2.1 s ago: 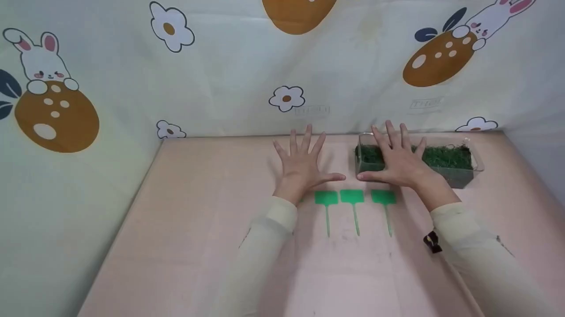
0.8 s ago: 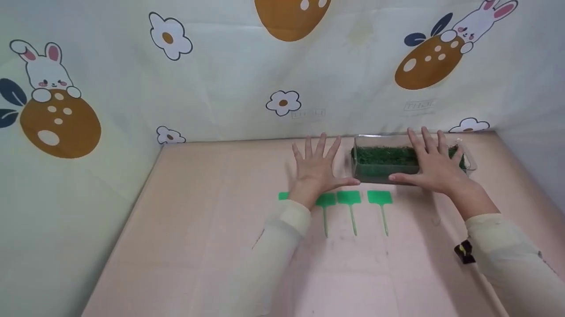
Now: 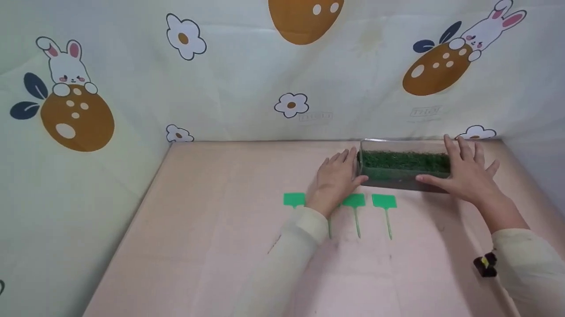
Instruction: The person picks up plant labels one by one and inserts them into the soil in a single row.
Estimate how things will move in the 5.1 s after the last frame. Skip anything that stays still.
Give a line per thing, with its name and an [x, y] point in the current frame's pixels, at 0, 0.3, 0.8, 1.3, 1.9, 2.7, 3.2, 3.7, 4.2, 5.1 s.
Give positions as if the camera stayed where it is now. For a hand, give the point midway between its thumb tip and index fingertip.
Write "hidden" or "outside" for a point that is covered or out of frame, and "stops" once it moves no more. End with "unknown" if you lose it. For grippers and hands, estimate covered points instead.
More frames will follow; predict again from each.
clear planter box with green grass: [415, 166] [415, 166] [415, 166] [407, 165] [382, 164] [353, 166] stops
left hand: [358, 165] [362, 167] [360, 170] [355, 170] [331, 172] [302, 170] [299, 171] [303, 162] [332, 174] [364, 193]
right hand: [429, 158] [443, 160] [455, 164] [449, 165] [420, 162] [394, 164] stops

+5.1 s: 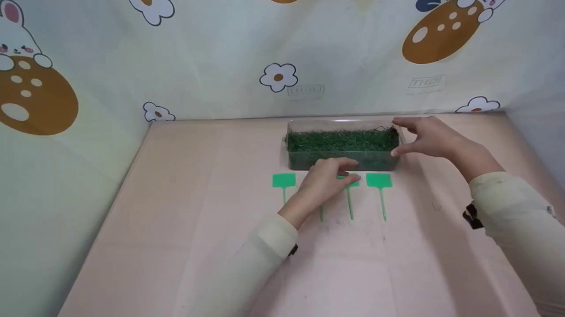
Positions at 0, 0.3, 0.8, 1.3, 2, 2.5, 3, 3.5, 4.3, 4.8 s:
left hand: [357, 174] [363, 179] [371, 184] [377, 186] [382, 197] [380, 199] [373, 203] [371, 201] [368, 205] [366, 207]

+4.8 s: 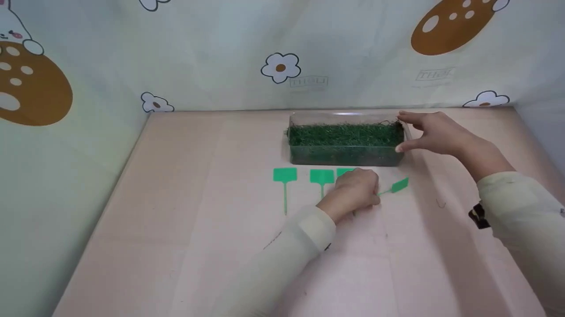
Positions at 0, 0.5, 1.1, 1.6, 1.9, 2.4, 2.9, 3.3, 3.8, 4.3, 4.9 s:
green T-shaped plant label: [394, 189] [391, 171] [385, 152] [383, 131] [392, 113] [396, 112] [398, 117] [396, 120] [394, 124] [392, 126] [393, 128]
left hand: [369, 203] [375, 184] [376, 168] [378, 137] [386, 126] [392, 125] [393, 127] [389, 131] [386, 134] stops

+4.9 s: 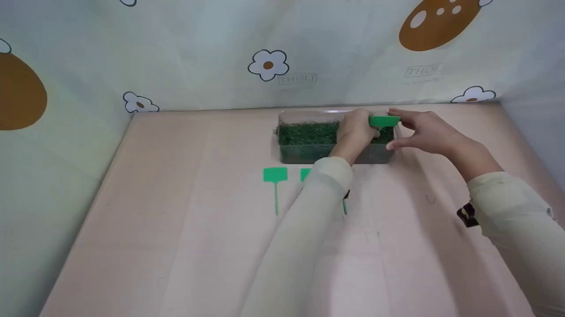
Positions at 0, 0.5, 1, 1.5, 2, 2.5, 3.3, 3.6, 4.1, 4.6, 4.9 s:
left hand: [374, 132] [372, 125] [371, 122] [367, 121] [370, 118] [370, 122] [365, 138] [362, 145] [357, 159] [352, 174] [351, 181]

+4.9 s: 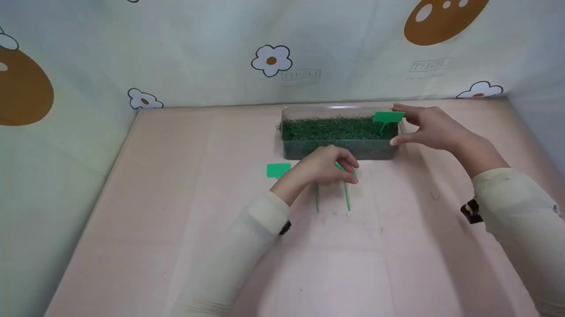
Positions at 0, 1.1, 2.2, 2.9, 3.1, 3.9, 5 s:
green T-shaped plant label: [344, 176] [344, 176] [344, 176] [353, 178] [357, 182] [356, 182] [365, 178]
left hand: [354, 177] [350, 190] [343, 194] [339, 193] [339, 191] [337, 191] [348, 191]

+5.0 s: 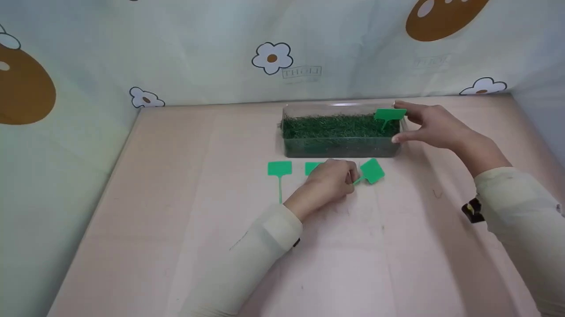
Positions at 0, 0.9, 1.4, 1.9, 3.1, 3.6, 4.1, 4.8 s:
green T-shaped plant label: [365, 176] [372, 163] [371, 155] [371, 149] [372, 142] [372, 139] [370, 136] [369, 131]
left hand: [349, 189] [357, 179] [359, 170] [360, 165] [361, 156] [361, 154] [360, 151] [359, 146]

